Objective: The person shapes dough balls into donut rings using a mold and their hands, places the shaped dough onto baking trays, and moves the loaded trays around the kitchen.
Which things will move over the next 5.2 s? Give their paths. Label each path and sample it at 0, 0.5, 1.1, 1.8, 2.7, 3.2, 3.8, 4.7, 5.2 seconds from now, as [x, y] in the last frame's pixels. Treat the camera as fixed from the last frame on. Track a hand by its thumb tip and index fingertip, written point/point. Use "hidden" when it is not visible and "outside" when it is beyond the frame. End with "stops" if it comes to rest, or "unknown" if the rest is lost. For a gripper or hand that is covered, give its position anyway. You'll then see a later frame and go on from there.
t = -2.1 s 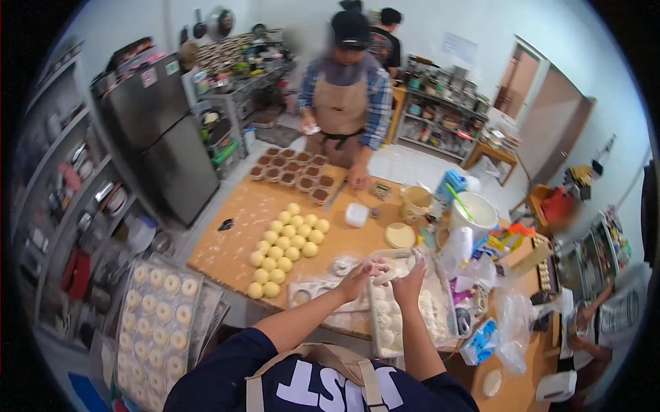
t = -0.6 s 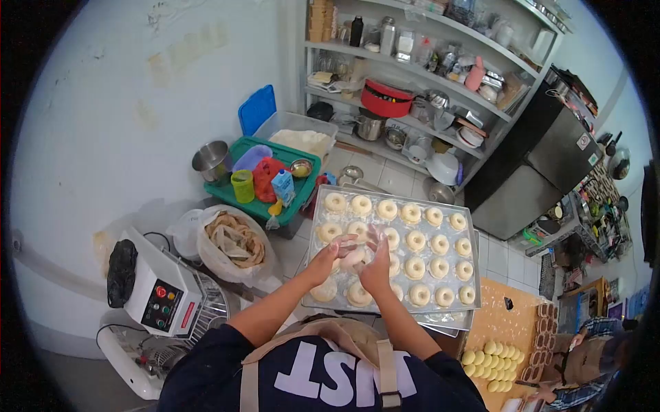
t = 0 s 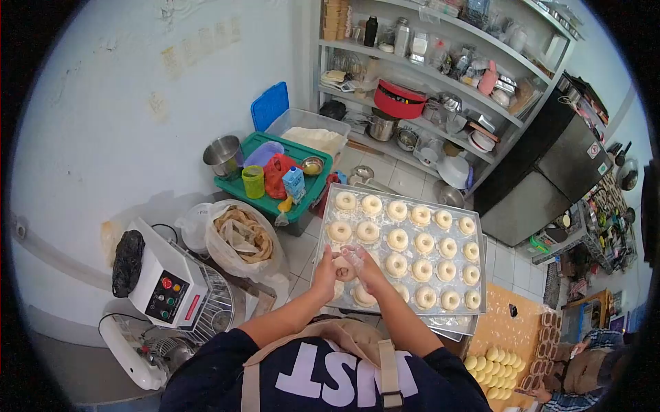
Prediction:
raw dough ring: [343, 268] [353, 263] [368, 272] [372, 264] [378, 271] [371, 263] [359, 265] [331, 285] [333, 283]
left hand: [325, 246]/[342, 254] [327, 244]/[346, 251] [353, 237]/[365, 251] [352, 228]/[371, 244] [369, 231]/[379, 249] [360, 232]/[374, 245] [350, 240]/[362, 248] [328, 270]/[322, 270] [321, 297]/[331, 280]
right hand: [345, 251]/[345, 249] [362, 241]/[358, 240] [364, 252]/[365, 249] [379, 244]/[376, 241] [385, 243]/[379, 243] [383, 246]/[378, 244] [365, 250]/[360, 249] [336, 278]/[341, 274] [349, 294]/[338, 283]

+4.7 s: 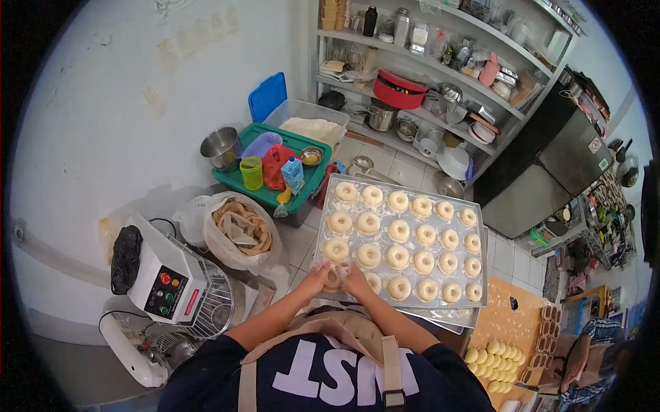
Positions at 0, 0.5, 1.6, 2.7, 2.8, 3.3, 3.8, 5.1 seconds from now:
raw dough ring: [332, 278] [334, 276] [349, 270] [349, 270] [349, 270] [349, 270] [335, 280] [234, 354]
metal baking tray of donut rings: [402, 243] [402, 243] [402, 243] [402, 243] [402, 243] [402, 243] [398, 246] [298, 235]
left hand: [329, 262]/[323, 263] [321, 290]/[332, 272] [337, 306]/[342, 273] [434, 292]/[450, 264] [431, 289]/[443, 262] [317, 260]/[303, 243] [316, 267]/[309, 272] [212, 342]/[218, 337]
right hand: [337, 270]/[342, 266] [350, 287]/[339, 275] [383, 279]/[389, 267] [453, 383]/[459, 381] [452, 375]/[458, 372] [455, 311]/[453, 308] [448, 303]/[446, 298] [406, 279]/[397, 265]

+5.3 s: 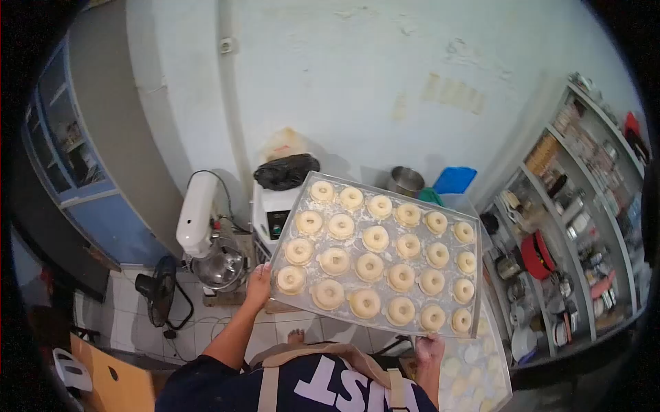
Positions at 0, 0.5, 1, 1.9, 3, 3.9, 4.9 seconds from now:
raw dough ring: [291, 279] [204, 261] [189, 296] [192, 305] [211, 304] [204, 301] hidden
metal baking tray of donut rings: [379, 257] [277, 217] [212, 224] [194, 240] [190, 244] [187, 235] [187, 235]
left hand: [267, 264]/[270, 268] [185, 260]/[193, 266] [171, 316]/[180, 317] [185, 327]/[192, 326] [219, 323]/[222, 323] [168, 313]/[168, 313] outside
right hand: [429, 335]/[430, 321] [351, 265]/[348, 252] [287, 226]/[277, 217] [253, 216]/[247, 215] [241, 237]/[245, 236] [250, 266]/[261, 261] outside

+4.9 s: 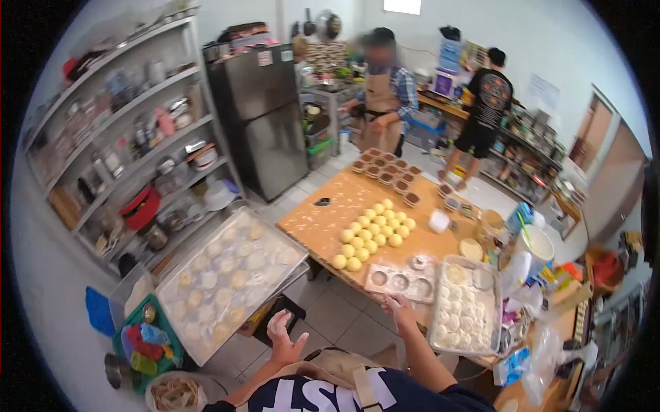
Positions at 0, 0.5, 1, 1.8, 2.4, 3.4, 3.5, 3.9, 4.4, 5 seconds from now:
left hand: [306, 335]/[286, 316] [301, 290]/[297, 269] [278, 286]/[276, 273] [333, 311]/[333, 299] [310, 320]/[307, 309] [178, 366]/[173, 360] [179, 374]/[173, 369] [179, 377]/[173, 371] [177, 366]/[172, 361] [176, 373]/[171, 367]
right hand: [388, 297]/[384, 297] [385, 278]/[384, 278] [435, 283]/[437, 277] [492, 309]/[493, 306] [492, 299]/[492, 298] [212, 268]/[216, 279] [206, 286]/[211, 293] [206, 290]/[208, 295] [214, 313]/[217, 318] [194, 337]/[193, 336]

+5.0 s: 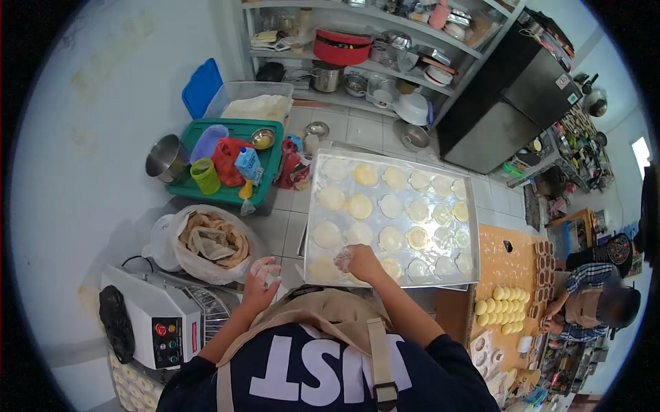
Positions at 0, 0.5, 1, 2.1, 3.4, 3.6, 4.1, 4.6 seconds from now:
left hand: [278, 281]/[277, 269] [270, 282]/[268, 270] [268, 283]/[265, 270] [324, 283]/[328, 272] [458, 363]/[464, 359] [453, 361]/[459, 357] [462, 360]/[469, 355] [408, 303]/[414, 294]
right hand: [341, 263]/[339, 259] [332, 235]/[329, 232] [335, 198]/[332, 195] [445, 267]/[453, 249] [475, 409]/[475, 409] [477, 411]/[477, 411] outside [524, 281]/[521, 291]

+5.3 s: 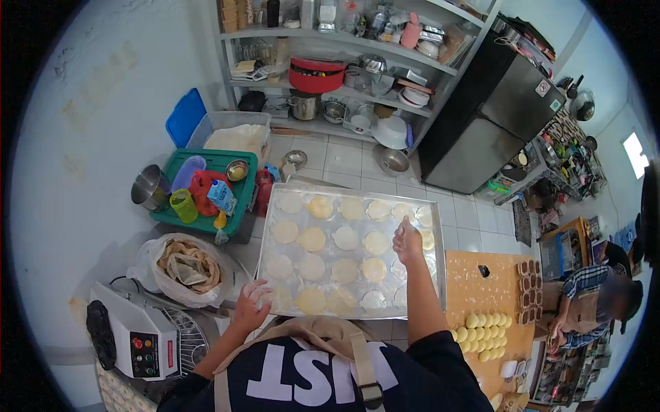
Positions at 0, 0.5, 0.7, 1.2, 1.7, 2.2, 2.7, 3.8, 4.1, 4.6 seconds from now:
left hand: [268, 303]/[269, 292] [253, 311]/[251, 300] [240, 321]/[237, 312] [235, 331]/[229, 323] [238, 323]/[234, 315] [242, 321]/[239, 313] [243, 318]/[240, 309] [295, 305]/[298, 295] [358, 318]/[364, 310] [437, 369]/[445, 365]
right hand: [402, 223]/[395, 226] [377, 193]/[379, 196] [338, 190]/[339, 192] [299, 181]/[299, 181] [288, 207]/[282, 206] [296, 199]/[293, 199] [314, 198]/[315, 193] [405, 267]/[408, 251] [460, 328]/[468, 313] outside

